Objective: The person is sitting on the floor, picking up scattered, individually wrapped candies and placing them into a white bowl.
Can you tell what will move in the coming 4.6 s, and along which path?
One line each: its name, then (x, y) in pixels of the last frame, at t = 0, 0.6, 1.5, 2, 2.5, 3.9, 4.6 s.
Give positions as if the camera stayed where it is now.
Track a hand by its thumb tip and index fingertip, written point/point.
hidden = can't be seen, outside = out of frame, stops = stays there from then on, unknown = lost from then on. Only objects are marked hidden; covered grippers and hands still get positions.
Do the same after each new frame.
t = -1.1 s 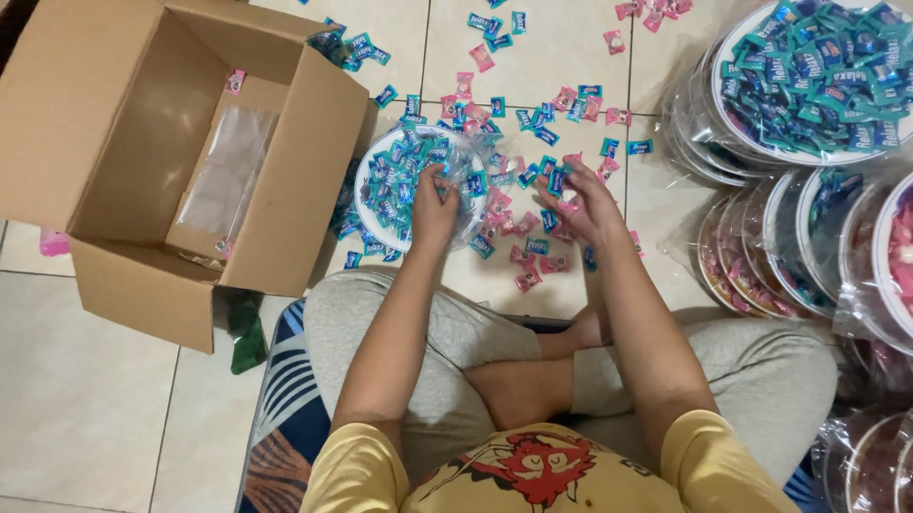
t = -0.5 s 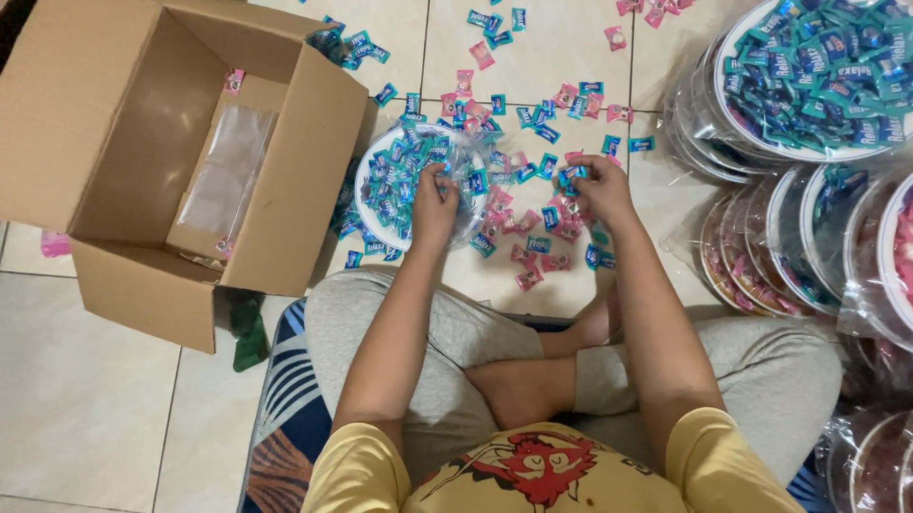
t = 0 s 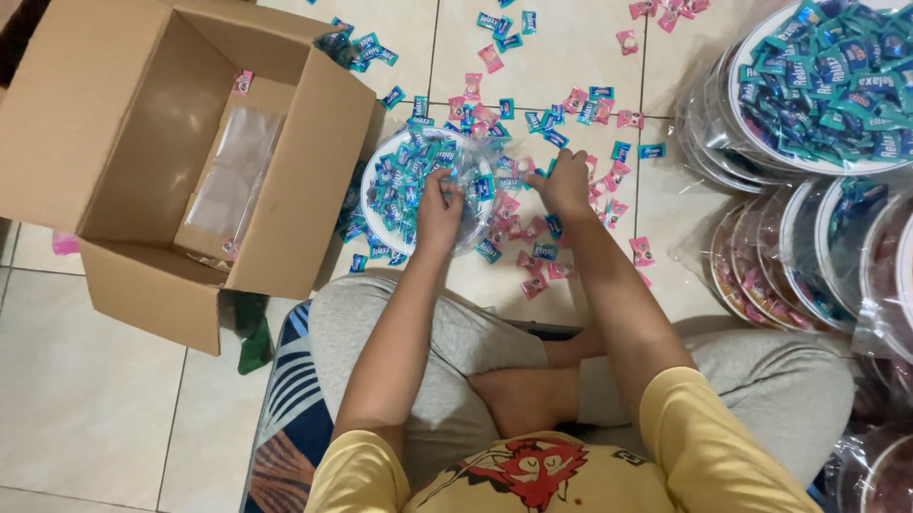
handful of blue wrapped candies: (553, 171) (562, 177) (500, 168) hidden hidden hidden hidden
left hand: (458, 191)/(449, 173) (458, 190)/(450, 171) (453, 169)/(445, 163) (455, 169)/(454, 164) (446, 171)/(445, 165) stops
right hand: (531, 179)/(559, 160) (557, 170)/(559, 163) (485, 164)/(492, 164) (469, 173)/(476, 168) (528, 164)/(516, 169) (582, 156)/(583, 135) (569, 165)/(585, 128)

